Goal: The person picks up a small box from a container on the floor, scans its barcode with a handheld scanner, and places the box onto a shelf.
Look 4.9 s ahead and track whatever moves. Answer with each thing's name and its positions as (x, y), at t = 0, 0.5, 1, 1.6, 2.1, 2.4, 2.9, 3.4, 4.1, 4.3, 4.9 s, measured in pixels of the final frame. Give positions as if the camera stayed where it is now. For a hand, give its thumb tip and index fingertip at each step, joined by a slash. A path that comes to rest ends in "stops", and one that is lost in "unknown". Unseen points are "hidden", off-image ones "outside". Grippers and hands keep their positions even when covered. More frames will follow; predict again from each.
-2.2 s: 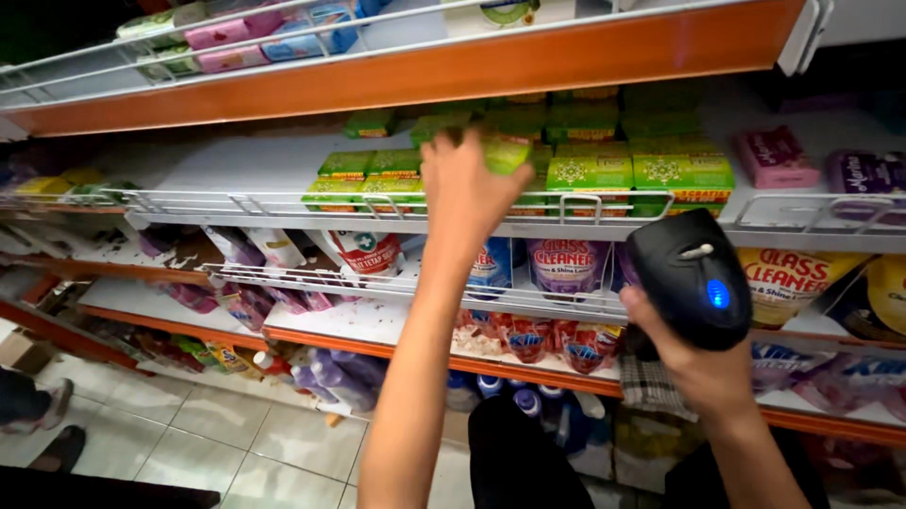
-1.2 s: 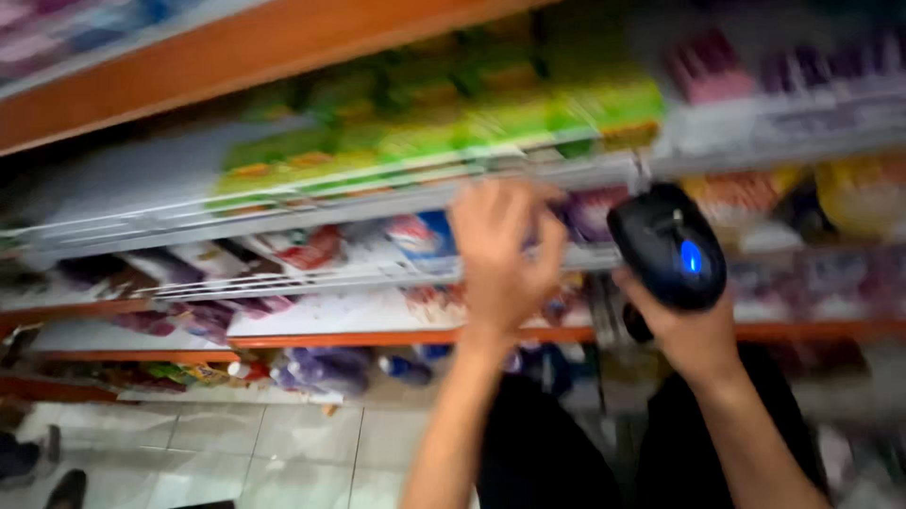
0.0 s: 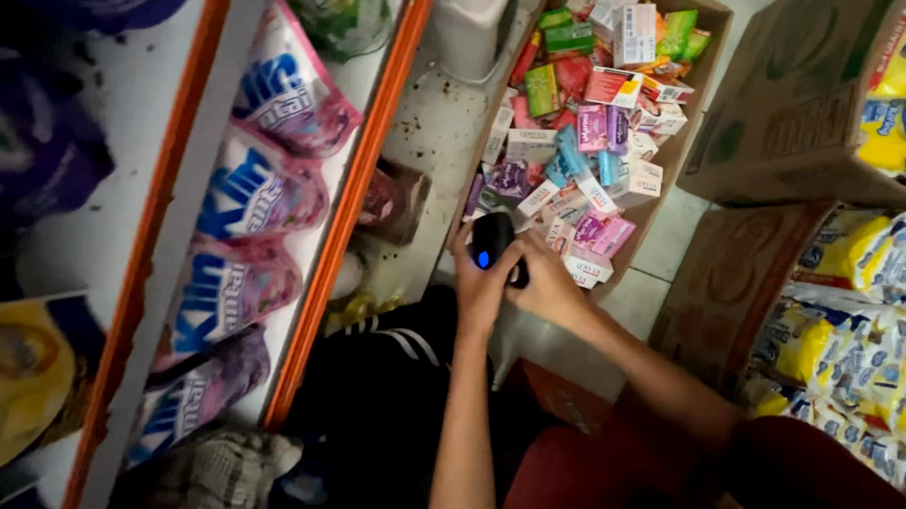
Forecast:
black handheld barcode scanner: (494, 245) (494, 201) (544, 177) (489, 204) (493, 199) (494, 202) (551, 224) (541, 285) (567, 239) (555, 237) (479, 273)
small green soap box: hidden hidden (507, 178) (507, 178) (510, 174) (510, 182) (497, 214) (484, 241) (504, 262) (509, 282) (430, 337)
left hand: (518, 246)/(475, 221) (476, 238)/(463, 228) (478, 239)/(474, 227) (475, 238)/(481, 235) (480, 241)/(483, 236) (477, 241)/(480, 237) (479, 242)/(463, 228) (467, 249)/(467, 232) (482, 257)/(495, 240) (494, 263)/(512, 262) (385, 352)/(404, 318)
right hand: (506, 286)/(510, 249) (484, 222)/(492, 206) (518, 198)/(524, 189) (482, 226)/(494, 194) (488, 222)/(494, 198) (485, 223)/(500, 195) (532, 247)/(525, 230) (558, 317)/(557, 283) (536, 281)/(541, 251) (532, 277)/(529, 242) (458, 321)/(461, 283)

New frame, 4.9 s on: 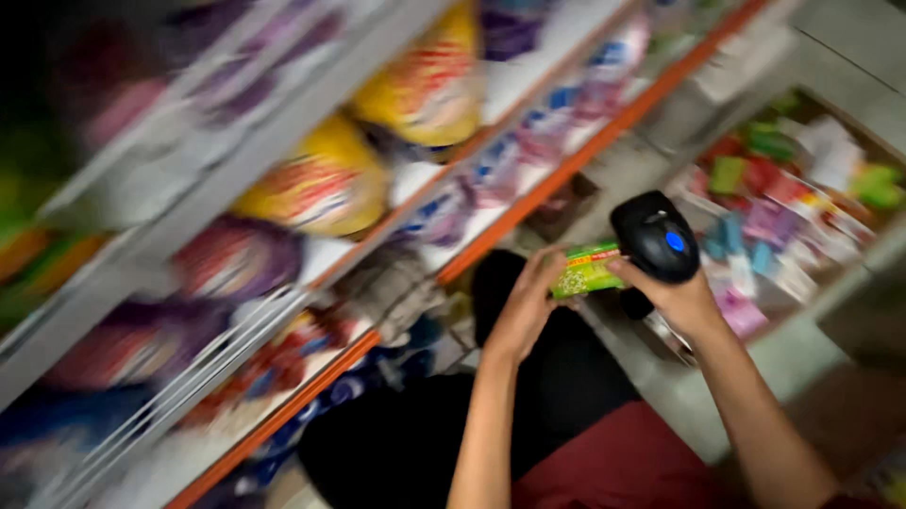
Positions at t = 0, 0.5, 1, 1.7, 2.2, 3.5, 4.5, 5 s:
black handheld barcode scanner: (655, 239) (446, 317) (131, 401) outside (14, 408) (626, 241) (664, 176) (638, 267)
small green soap box: (589, 270) (347, 377) outside outside outside hidden hidden hidden
small green soap box: (726, 174) (726, 174) (726, 174) (726, 174) (726, 174) (726, 174) (689, 169) (644, 223)
left hand: (555, 260)/(570, 251) (356, 409)/(286, 385) outside outside outside (622, 237)/(604, 222) (606, 226)/(617, 230) (595, 246)/(591, 240)
right hand: (618, 268)/(628, 245) (409, 353)/(405, 337) (117, 480)/(108, 434) outside (9, 483)/(17, 440) (608, 271)/(612, 259) (649, 185)/(662, 184) (615, 288)/(635, 254)

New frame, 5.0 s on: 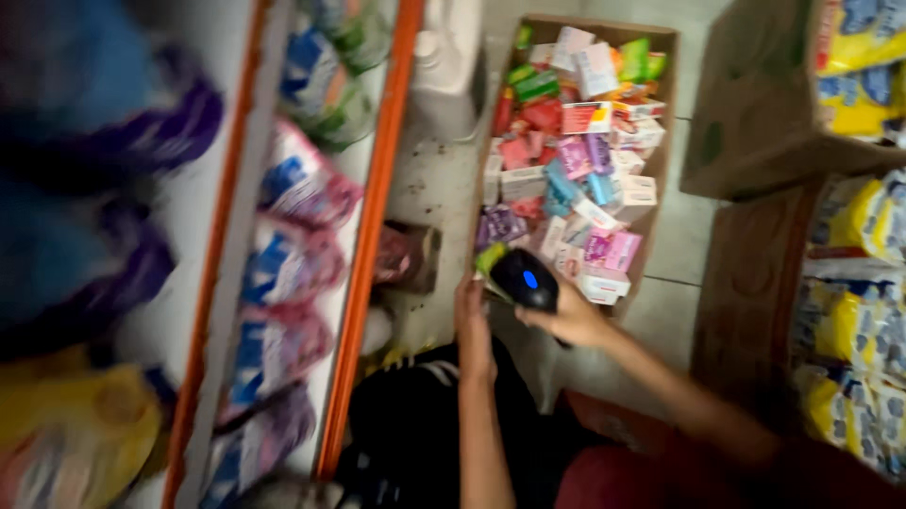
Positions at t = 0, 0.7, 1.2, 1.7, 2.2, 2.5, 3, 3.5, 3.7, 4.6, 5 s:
black handheld barcode scanner: (525, 280) (487, 450) (449, 506) (368, 471) outside outside outside outside outside (501, 266) (514, 250)
open cardboard carton of soap boxes: (576, 167) (576, 167) (576, 167) (576, 167) (576, 167) (576, 167) (576, 167) (576, 167) (576, 167) (576, 167) (600, 163)
small green soap box: (491, 260) outside outside outside outside outside outside hidden hidden hidden hidden
left hand: (475, 286)/(474, 272) (347, 503)/(376, 399) outside/(329, 460) outside outside outside outside outside outside (508, 289)/(489, 273) (523, 277)/(495, 247)
right hand: (516, 316)/(516, 267) (499, 498)/(459, 438) outside/(445, 506) outside/(365, 494) outside outside outside outside outside (643, 229)/(682, 221) (663, 229)/(686, 219)

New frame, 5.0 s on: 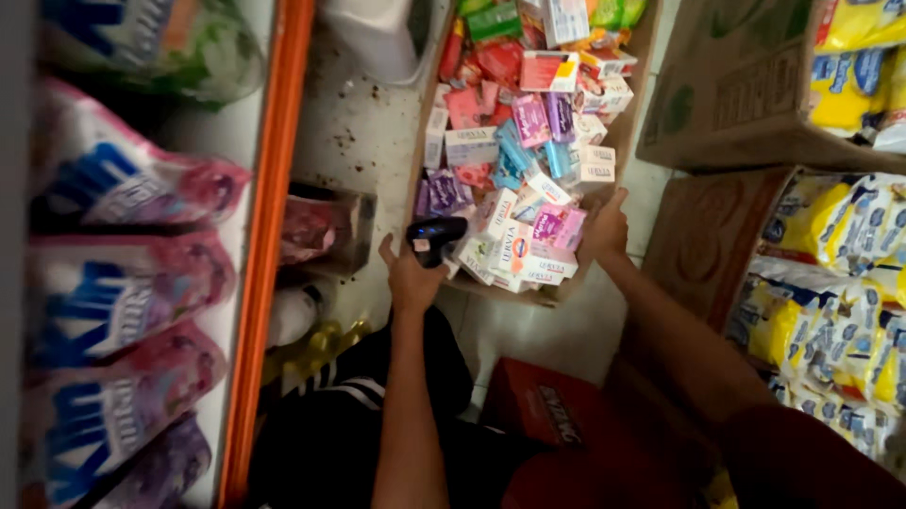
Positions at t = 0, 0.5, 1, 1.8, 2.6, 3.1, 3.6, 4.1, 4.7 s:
black handheld barcode scanner: (433, 238) (433, 248) (461, 304) (525, 225) (493, 152) (498, 138) (494, 181) (407, 399) outside
open cardboard carton of soap boxes: (527, 134) (526, 138) (537, 171) (554, 234) stops
small green soap box: (493, 23) (493, 23) (493, 23) (493, 23) hidden hidden (455, 210) (328, 473) outside
left hand: (444, 268)/(413, 236) (438, 266)/(412, 248) (461, 338)/(453, 333) (521, 257)/(506, 229) (451, 279)/(451, 263) (449, 276)/(447, 268) (444, 282)/(439, 267) (313, 403)/(335, 348) outside
right hand: (594, 205)/(617, 193) (594, 200)/(608, 194) (612, 234)/(619, 230) (527, 233)/(528, 216) (478, 184)/(518, 108) (503, 170)/(500, 99) (487, 221)/(495, 146) (414, 448)/(382, 376) outside

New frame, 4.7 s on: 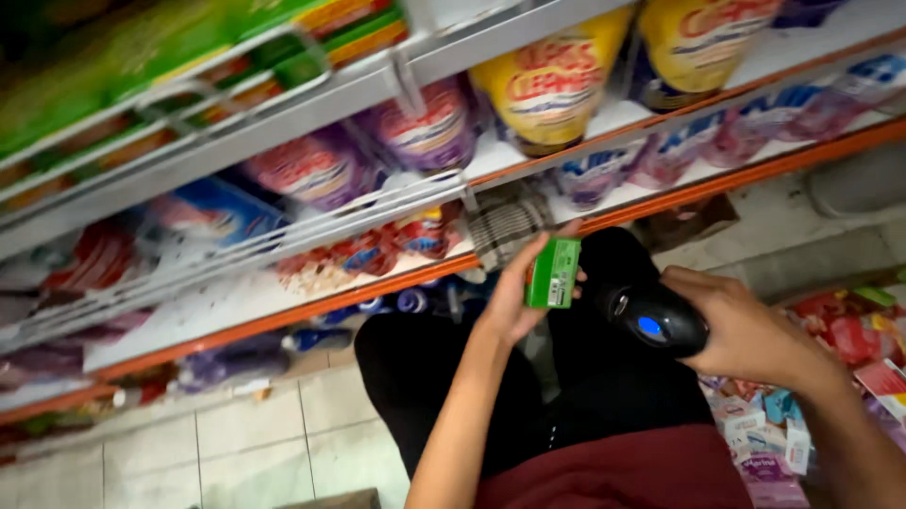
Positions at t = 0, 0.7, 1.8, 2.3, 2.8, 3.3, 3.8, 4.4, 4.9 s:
black handheld barcode scanner: (653, 318) (602, 327) (377, 212) (323, 210) (312, 201) (317, 162) (561, 10) (410, 7) (405, 11)
small green soap box: (553, 271) (491, 269) (247, 306) (187, 287) (42, 307) (174, 2) outside outside outside
left hand: (541, 234)/(578, 223) (471, 229)/(517, 209) (238, 305)/(201, 265) (199, 327)/(124, 261) (118, 314)/(62, 231) (166, 34)/outside outside outside outside
right hand: (655, 348)/(650, 296) (617, 354)/(599, 306) (338, 276)/(340, 245) (288, 271)/(293, 234) (287, 263)/(285, 229) (280, 226)/(283, 192) (496, 107)/(511, 75) (386, 110)/(412, 8) (389, 104)/(407, 41)

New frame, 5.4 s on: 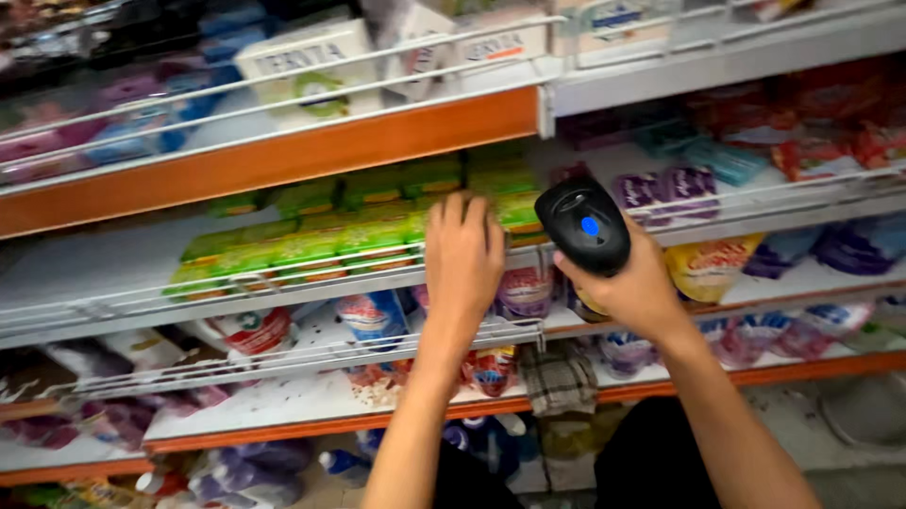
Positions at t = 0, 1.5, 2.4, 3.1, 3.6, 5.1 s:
black handheld barcode scanner: (583, 226) outside outside (891, 506) (785, 497) (568, 385)
small green soap box: hidden (860, 464) (863, 485) (842, 458) (688, 422) (513, 393)
left hand: (491, 219)/(488, 202) outside (777, 435)/(782, 451) (815, 443)/(801, 428) (703, 440)/(692, 405) (522, 398)/(510, 353)
right hand: (557, 261)/(570, 224) outside (882, 478)/outside (848, 495)/(864, 497) outside/(795, 464) (543, 411)/(542, 397)

